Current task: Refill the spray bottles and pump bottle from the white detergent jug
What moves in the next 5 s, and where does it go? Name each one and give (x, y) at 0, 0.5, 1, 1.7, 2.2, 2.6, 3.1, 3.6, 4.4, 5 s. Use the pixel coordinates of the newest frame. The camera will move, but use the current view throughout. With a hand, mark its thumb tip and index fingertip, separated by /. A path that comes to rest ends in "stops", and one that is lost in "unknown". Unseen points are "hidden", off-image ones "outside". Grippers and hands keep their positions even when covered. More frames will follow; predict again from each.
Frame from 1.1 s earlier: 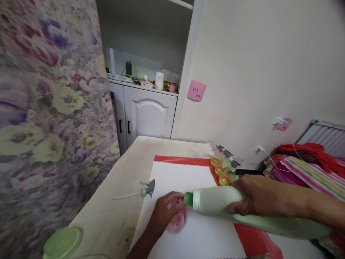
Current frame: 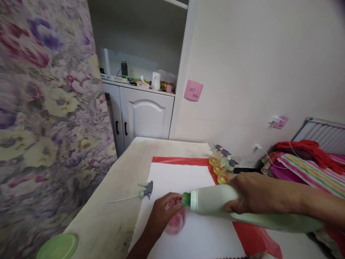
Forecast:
white detergent jug with green spout: (250, 212) (251, 211) (250, 211) (249, 211) (249, 211) (249, 211) (249, 210) (249, 210) (250, 210) (251, 221)

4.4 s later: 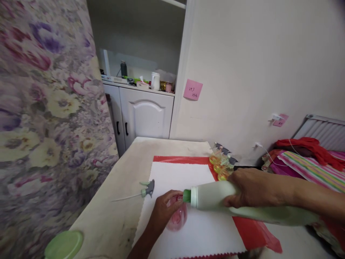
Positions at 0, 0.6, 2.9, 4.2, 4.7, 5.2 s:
white detergent jug with green spout: (249, 206) (249, 216) (182, 162) stops
pink translucent spray bottle: (176, 215) (176, 215) (187, 215) (192, 217) stops
gray and green trigger spray head: (148, 189) (148, 189) (148, 189) (150, 187) (199, 171) (208, 173)
left hand: (183, 202)/(185, 197) (182, 202)/(185, 197) (191, 226)/(185, 198) (149, 191)/(150, 186) (209, 181)/(202, 176) (215, 181)/(207, 173)
right hand: (226, 202)/(240, 199) (230, 207)/(235, 204) unknown

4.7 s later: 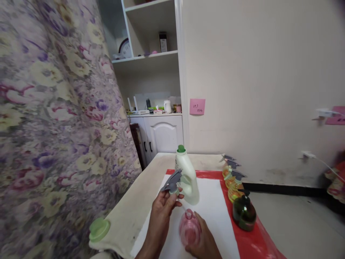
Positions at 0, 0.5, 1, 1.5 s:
pink translucent spray bottle: (190, 230) (189, 230) (191, 232) (194, 237)
gray and green trigger spray head: (172, 183) (182, 186) (188, 205) (185, 202)
left hand: (176, 192)/(178, 188) (184, 194)/(183, 186) (191, 215)/(191, 208) (186, 214)/(187, 206)

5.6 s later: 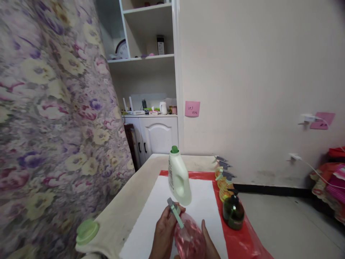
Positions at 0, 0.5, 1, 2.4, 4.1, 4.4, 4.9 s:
pink translucent spray bottle: (189, 238) (188, 240) (188, 234) hidden (188, 244) (188, 247) (184, 238)
right hand: (203, 218)/(182, 225) (196, 220)/(178, 230) (196, 221)/(182, 220) unknown

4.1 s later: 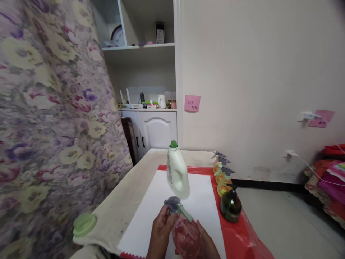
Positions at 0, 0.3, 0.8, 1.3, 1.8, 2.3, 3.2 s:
pink translucent spray bottle: (187, 237) (186, 240) (182, 231) (184, 233) (187, 239) (188, 244) (187, 239)
gray and green trigger spray head: (175, 205) (175, 203) (177, 200) (179, 201) (182, 205) (189, 211) (195, 209)
left hand: (177, 211)/(178, 202) (176, 211)/(180, 201) (180, 209)/(179, 201) (183, 210)/(181, 202) (184, 218)/(187, 209) outside/(190, 217) (188, 250)/(183, 217)

